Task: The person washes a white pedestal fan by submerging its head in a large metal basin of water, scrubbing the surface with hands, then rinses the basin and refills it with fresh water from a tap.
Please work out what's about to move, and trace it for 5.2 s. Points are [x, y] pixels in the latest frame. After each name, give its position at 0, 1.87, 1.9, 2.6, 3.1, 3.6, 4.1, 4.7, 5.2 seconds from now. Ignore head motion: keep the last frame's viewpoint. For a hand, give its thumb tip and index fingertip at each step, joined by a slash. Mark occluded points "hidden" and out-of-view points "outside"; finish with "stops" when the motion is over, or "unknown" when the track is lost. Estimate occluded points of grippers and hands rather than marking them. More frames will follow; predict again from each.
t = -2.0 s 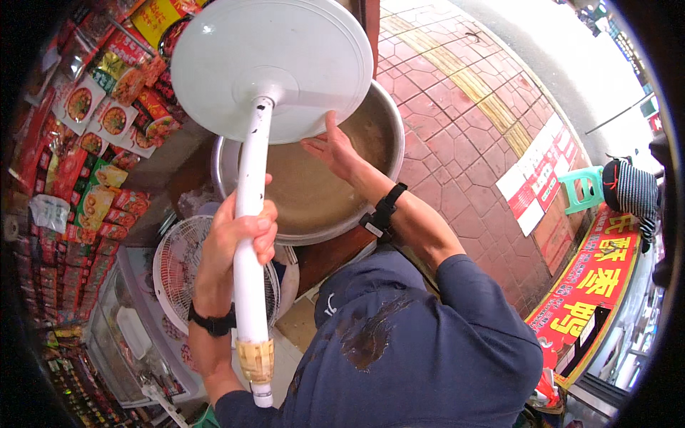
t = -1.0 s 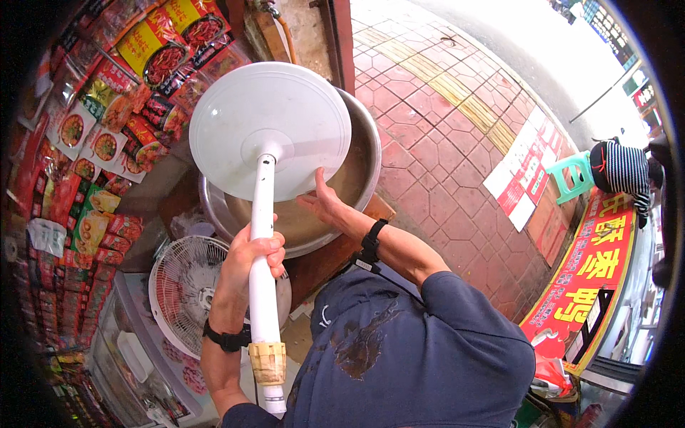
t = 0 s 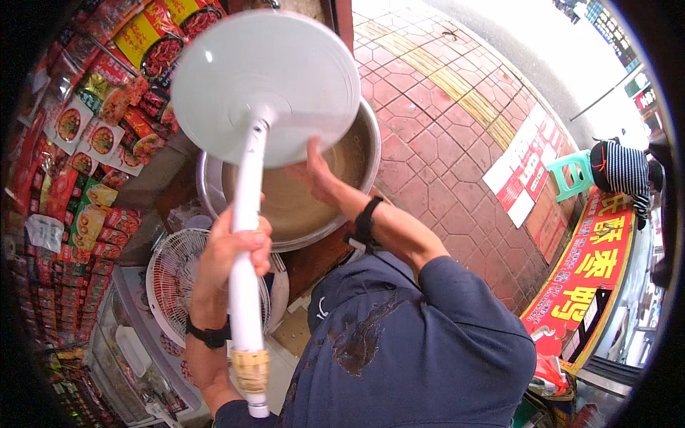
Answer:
white fan stand with round base: [260, 122] [253, 158] [254, 158] [247, 153] [257, 148] [272, 156] [273, 160] [279, 167] [277, 166]
left hand: [262, 235]/[261, 199] [247, 232]/[266, 208] [247, 232]/[267, 208] [249, 238]/[263, 209] [261, 225]/[272, 202] [276, 226]/[285, 206] [280, 227]/[289, 208] [284, 228]/[294, 209] [286, 231]/[293, 212]
right hand: [315, 136]/[296, 142] [312, 153]/[320, 153] [312, 153]/[320, 153] [329, 206]/[326, 200] [283, 196]/[285, 201] [283, 150]/[265, 160] [281, 141]/[265, 169] [288, 145]/[274, 169] [291, 147]/[273, 168]

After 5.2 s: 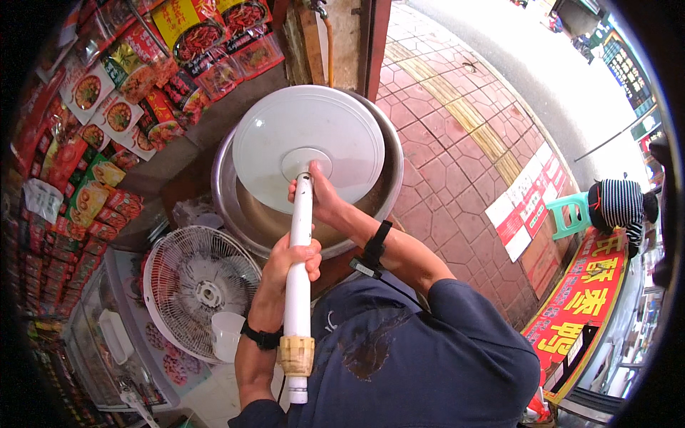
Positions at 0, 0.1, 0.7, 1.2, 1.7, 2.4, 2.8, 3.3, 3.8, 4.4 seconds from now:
white fan stand with round base: [304, 178] [305, 176] [311, 176] [297, 158] [293, 182] [293, 194] [292, 202] [286, 207] [284, 206] [289, 194]
left hand: [313, 246]/[317, 227] [311, 247]/[317, 226] [314, 250]/[320, 230] [308, 258]/[300, 231] [316, 253]/[306, 237] [316, 251]/[304, 242] [314, 237]/[306, 236] [306, 242]/[296, 237] [302, 239]/[293, 234] [308, 230]/[298, 225]
right hand: [317, 160]/[296, 178] [317, 160]/[297, 179] [325, 162]/[304, 178] [298, 139]/[289, 165] [281, 182]/[285, 180] [279, 200]/[282, 205] [280, 206]/[281, 210] [324, 223]/[329, 222] [320, 231]/[323, 209] [335, 238]/[333, 218]

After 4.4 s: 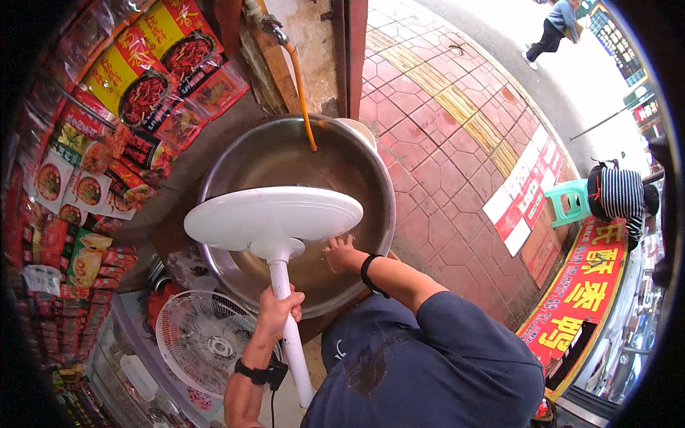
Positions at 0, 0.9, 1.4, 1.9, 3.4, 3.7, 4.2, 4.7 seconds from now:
white fan stand with round base: [277, 259] [257, 267] [261, 262] [273, 256] [273, 255] [277, 256] [270, 260] [268, 248]
left hand: [303, 295]/[292, 289] [283, 302]/[273, 295] [286, 297]/[277, 291] [292, 289]/[283, 283] [294, 291]/[286, 287] [299, 295]/[292, 291] [293, 294]/[283, 289] [291, 293]/[280, 284]
right hand: [331, 270]/[327, 247] [333, 257]/[326, 241] [330, 252]/[330, 248] [271, 246]/[264, 250] [264, 261]/[262, 264] [266, 263]/[267, 265] [262, 267]/[261, 272] [258, 261]/[258, 268]

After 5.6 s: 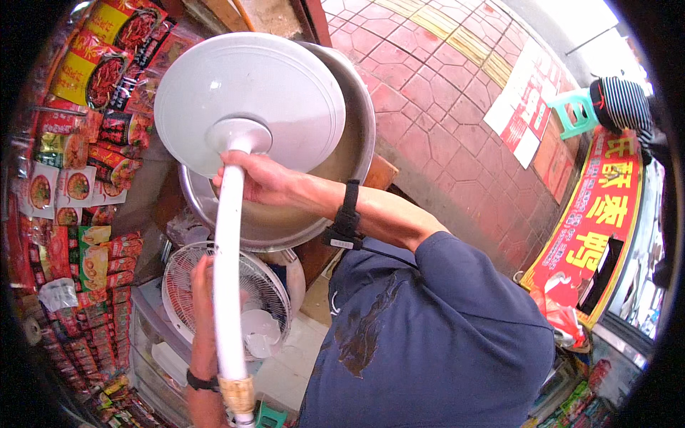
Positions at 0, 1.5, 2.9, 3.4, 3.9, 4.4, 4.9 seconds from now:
white fan stand with round base: [238, 150] [458, 134] [412, 147] stops
left hand: [241, 288]/[206, 251] [472, 114]/[464, 111] [434, 170]/[431, 160] [324, 212]/[316, 203] [270, 189]/[278, 186] [292, 149]/[290, 144] [275, 145]/[278, 140]
right hand: [224, 157]/[221, 166] [448, 165]/[432, 168] [434, 145]/[430, 151] [350, 153]/[346, 142] [310, 150]/[310, 155] [290, 139]/[279, 147] [295, 133]/[278, 142]

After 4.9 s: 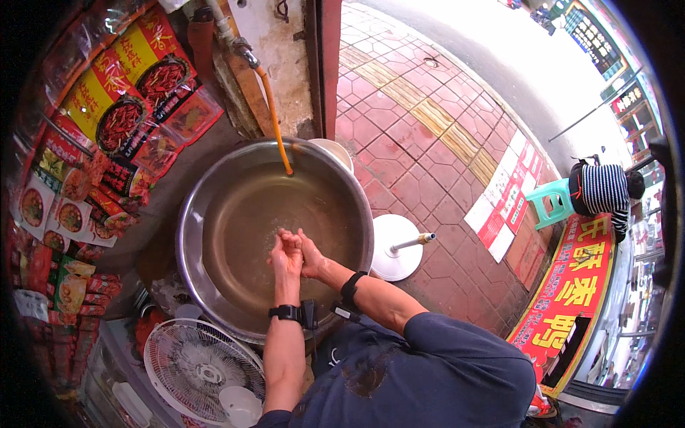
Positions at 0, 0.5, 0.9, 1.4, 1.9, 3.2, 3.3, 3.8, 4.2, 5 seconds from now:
orange tap hose: [275, 120] [275, 120] [275, 120] [275, 120] [275, 120] [270, 103] [270, 103] [281, 101] stops
left hand: [277, 235]/[281, 232] [295, 250]/[292, 247] [282, 251]/[283, 249] [279, 245]/[274, 232] [272, 213]/[269, 204] [283, 122]/[277, 129] [281, 123]/[276, 128] [248, 245]/[240, 231] [207, 262]/[188, 249] [191, 255]/[179, 252]
right hand: [298, 229]/[282, 236] [273, 253]/[273, 252] [295, 252]/[301, 247] [283, 250]/[277, 232] [337, 248]/[341, 247] [330, 261]/[338, 261] [330, 261]/[338, 261] [330, 260]/[324, 246] [342, 243]/[338, 233] [344, 241]/[347, 238]

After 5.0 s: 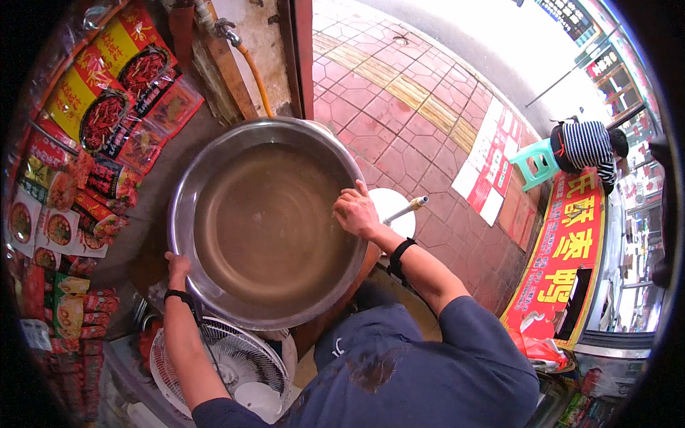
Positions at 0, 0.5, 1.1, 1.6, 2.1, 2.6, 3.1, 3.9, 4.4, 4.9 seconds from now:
large metal basin: [269, 223] [269, 223] [269, 223] [269, 223] [269, 223] [269, 223] [269, 223] [272, 222] [274, 224] [291, 224]
left hand: [184, 255]/[171, 255] [179, 258]/[163, 258] [173, 239]/[165, 245] [172, 234]/[166, 244] [174, 233]/[163, 241] [175, 229]/[165, 238] [174, 228]/[163, 239] [165, 231]/[173, 237] [163, 237]/[172, 242] [176, 237]/[185, 240]
right hand: [336, 213]/[338, 209] [343, 205]/[344, 184] [348, 186]/[359, 175] [327, 213]/[320, 194] [333, 241]/[319, 231] [313, 216]/[322, 216] [343, 210]/[341, 205] [353, 189]/[362, 186] [349, 183]/[356, 188] [377, 187]/[382, 188]

